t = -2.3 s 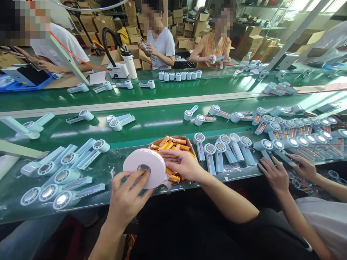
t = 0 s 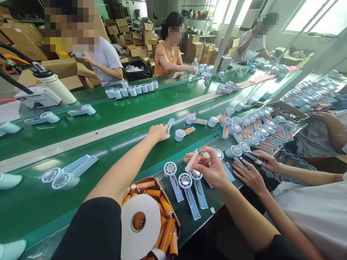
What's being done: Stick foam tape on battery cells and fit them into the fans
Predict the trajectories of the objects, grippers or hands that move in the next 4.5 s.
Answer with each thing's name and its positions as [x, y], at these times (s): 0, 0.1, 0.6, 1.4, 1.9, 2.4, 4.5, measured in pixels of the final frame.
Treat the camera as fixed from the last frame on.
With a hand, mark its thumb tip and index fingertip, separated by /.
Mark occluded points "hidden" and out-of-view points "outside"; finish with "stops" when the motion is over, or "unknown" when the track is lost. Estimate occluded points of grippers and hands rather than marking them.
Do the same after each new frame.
white foam tape roll: [139, 222] [139, 222] [139, 222] [139, 222] [129, 226] outside [142, 230]
light blue fan body: [169, 127] [170, 131] [146, 158] [145, 154] [154, 168] stops
orange battery cell: [192, 162] [194, 160] [148, 152] [154, 161] [160, 171] stops
orange battery cell: hidden hidden hidden hidden hidden [130, 222] [188, 176]
left hand: [169, 137]/[167, 130] [162, 143]/[163, 136] [143, 160]/[146, 159] [150, 141]/[149, 138] outside/[132, 238] outside outside/[150, 226]
right hand: [195, 167]/[201, 154] [195, 164]/[201, 152] [152, 152]/[149, 146] [151, 158]/[153, 157] [157, 197]/[157, 191] [121, 255]/[117, 246] [176, 197]/[187, 176]

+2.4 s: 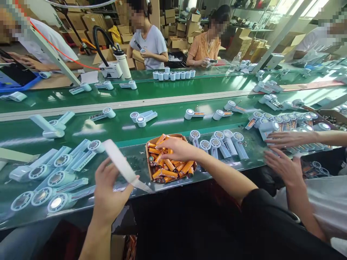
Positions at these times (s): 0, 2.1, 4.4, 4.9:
white foam tape roll: [118, 162] [171, 156] [172, 158] [147, 151]
light blue fan body: [146, 119] [146, 119] [146, 119] [180, 118]
orange battery cell: [164, 151] [215, 136] hidden hidden
left hand: [132, 175]/[127, 163] [174, 172]/[176, 158] [171, 172]/[175, 162] [154, 166]/[152, 151]
right hand: [160, 161]/[157, 158] [201, 138]/[210, 131] unknown

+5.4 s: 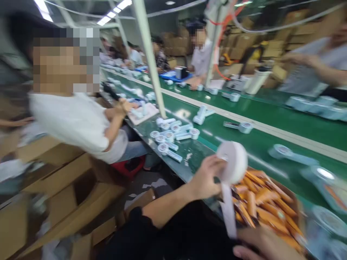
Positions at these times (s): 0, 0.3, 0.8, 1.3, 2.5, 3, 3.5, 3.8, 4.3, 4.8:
white foam tape roll: [232, 162] [209, 167] [218, 170] [227, 178] [256, 172] [277, 191] [277, 191] [277, 191] [277, 191] [274, 182]
light blue fan body: [288, 154] [288, 154] [288, 154] [288, 154] [288, 154] [310, 160] [259, 159] [267, 160] [280, 158] outside
orange battery cell: hidden hidden [297, 168] outside hidden hidden outside [305, 161] [341, 177] outside
left hand: [230, 188]/[227, 166] [212, 182]/[210, 170] [213, 179]/[221, 176] [221, 183]/[233, 183] [283, 187]/[299, 190] [332, 177]/[334, 171] [268, 161]/[268, 157] [276, 157]/[274, 152] [293, 159]/[288, 153] [246, 179]/[268, 185]
right hand: [232, 245]/[239, 255] [264, 184]/[257, 181] [270, 160]/[274, 148] [278, 188]/[277, 192] outside outside [306, 167]/[313, 160] [277, 163]/[277, 155] [275, 167]/[275, 161] [303, 221]/[297, 231]

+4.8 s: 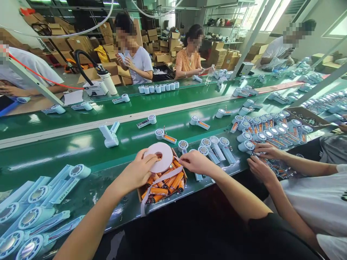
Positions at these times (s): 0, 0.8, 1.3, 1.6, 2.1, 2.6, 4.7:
white foam tape roll: [158, 157] [102, 193] [132, 184] [138, 186] [167, 200] [153, 170] [146, 164]
light blue fan body: [108, 137] [108, 137] [108, 137] [108, 137] [108, 137] [126, 132] hidden
orange battery cell: hidden [150, 139] [158, 156] [154, 162] [194, 124] [203, 145] hidden
left hand: [147, 170]/[158, 161] [109, 209]/[105, 198] [123, 200]/[135, 187] [122, 201]/[143, 190] [151, 207]/[167, 200] [138, 135]/[136, 133] [147, 181]/[149, 166]
right hand: [179, 164]/[182, 170] [145, 144]/[144, 147] [152, 167]/[149, 161] [154, 167]/[151, 171] [188, 130]/[189, 127] [201, 146]/[205, 137] unknown

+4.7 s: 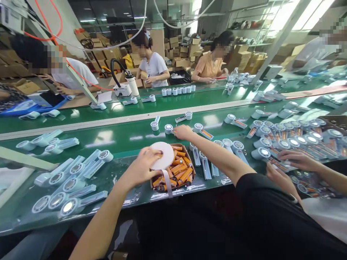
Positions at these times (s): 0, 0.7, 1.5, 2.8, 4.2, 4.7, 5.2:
white foam tape roll: [160, 155] [143, 159] [152, 166] [178, 186] [168, 164] [168, 164] [163, 161]
light blue fan body: [156, 124] [156, 124] [156, 124] [156, 124] [165, 135] [165, 136] [168, 134]
orange battery cell: hidden [163, 151] [164, 149] [207, 114] [169, 132] [170, 133] [173, 136]
left hand: [159, 171]/[162, 158] [144, 174]/[143, 164] [144, 179]/[155, 168] [165, 191]/[175, 186] [168, 136]/[167, 134] [172, 133]/[170, 133] [158, 172]/[167, 164]

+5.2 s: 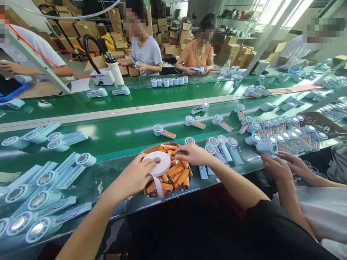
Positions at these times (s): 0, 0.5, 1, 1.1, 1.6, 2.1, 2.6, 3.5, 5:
white foam tape roll: [157, 162] [144, 166] [127, 173] [130, 173] [142, 177] [145, 181] [147, 177] [151, 162] [151, 162]
light blue fan body: [65, 142] [65, 142] [65, 142] [65, 142] [65, 142] [65, 142] [65, 142] [98, 134] [157, 130]
orange battery cell: hidden hidden hidden hidden [171, 152] [163, 162] [168, 161] [210, 146] [163, 131]
left hand: [151, 176]/[161, 166] [134, 181]/[143, 167] [132, 190]/[125, 172] [131, 192]/[128, 173] [137, 193]/[146, 180] [133, 194]/[149, 186] [143, 187]/[152, 177] [110, 138]/[111, 136] [153, 135]/[157, 130]
right hand: [175, 158]/[174, 159] [147, 219]/[147, 211] [166, 164]/[161, 161] [169, 158]/[166, 156] [167, 159]/[174, 148] [159, 166]/[159, 166] [167, 155]/[164, 153] [210, 148]/[218, 152] [164, 134]/[160, 133]

